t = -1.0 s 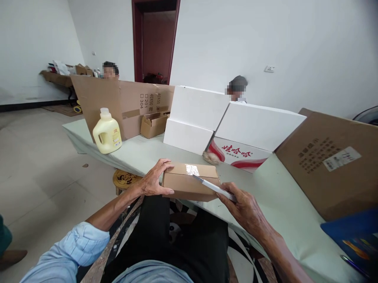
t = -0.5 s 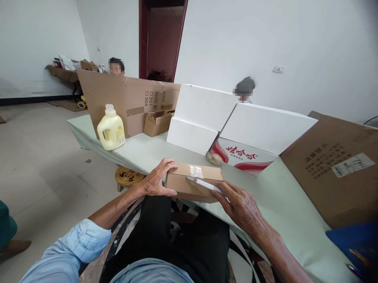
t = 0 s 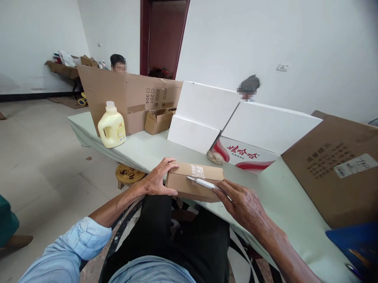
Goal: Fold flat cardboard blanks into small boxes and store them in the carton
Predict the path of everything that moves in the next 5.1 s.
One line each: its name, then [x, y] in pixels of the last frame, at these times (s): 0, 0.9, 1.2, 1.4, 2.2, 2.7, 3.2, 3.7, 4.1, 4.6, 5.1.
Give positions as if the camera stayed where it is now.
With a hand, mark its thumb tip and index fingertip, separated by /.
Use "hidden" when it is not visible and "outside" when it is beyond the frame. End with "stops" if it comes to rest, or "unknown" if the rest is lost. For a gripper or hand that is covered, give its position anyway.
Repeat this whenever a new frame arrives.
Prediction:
small brown cardboard box: [194, 182] [196, 182] [197, 183] [198, 182] [196, 183] [201, 184] [202, 185] [203, 184] [204, 185] [198, 183] [200, 188]
white utility knife: [206, 184] [255, 183] [245, 205] [251, 211] stops
strip of clear tape: [197, 171] [197, 171] hidden hidden hidden hidden hidden hidden hidden [195, 166] [183, 145]
left hand: [176, 194]/[180, 168] [174, 193]/[181, 166] [177, 195]/[184, 165] [183, 188]/[187, 165] [201, 166]/[202, 169] [198, 179]/[200, 179] [198, 173]/[199, 179] [201, 174]/[203, 177] [204, 179]/[203, 186] [197, 163]/[192, 165] [186, 145]/[182, 144]
right hand: [216, 188]/[214, 189] [254, 187]/[252, 191] [249, 203]/[249, 206] [242, 190]/[240, 184] [206, 185]/[205, 180] [210, 182]/[205, 178] [211, 180]/[206, 178] [212, 179]/[206, 177] [213, 179]/[207, 176] [214, 179]/[208, 177] [214, 191]/[220, 177]

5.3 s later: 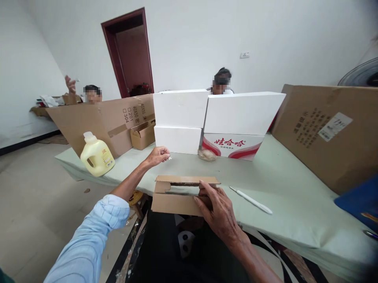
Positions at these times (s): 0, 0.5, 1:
small brown cardboard box: [183, 195] [197, 190] [205, 184]
strip of clear tape: [169, 158] [198, 153] hidden
left hand: [171, 157]/[169, 156] [200, 153]/[198, 153] [208, 155]/[207, 154]
right hand: [199, 195]/[199, 181] [216, 194]/[216, 177] [222, 193]/[225, 175]

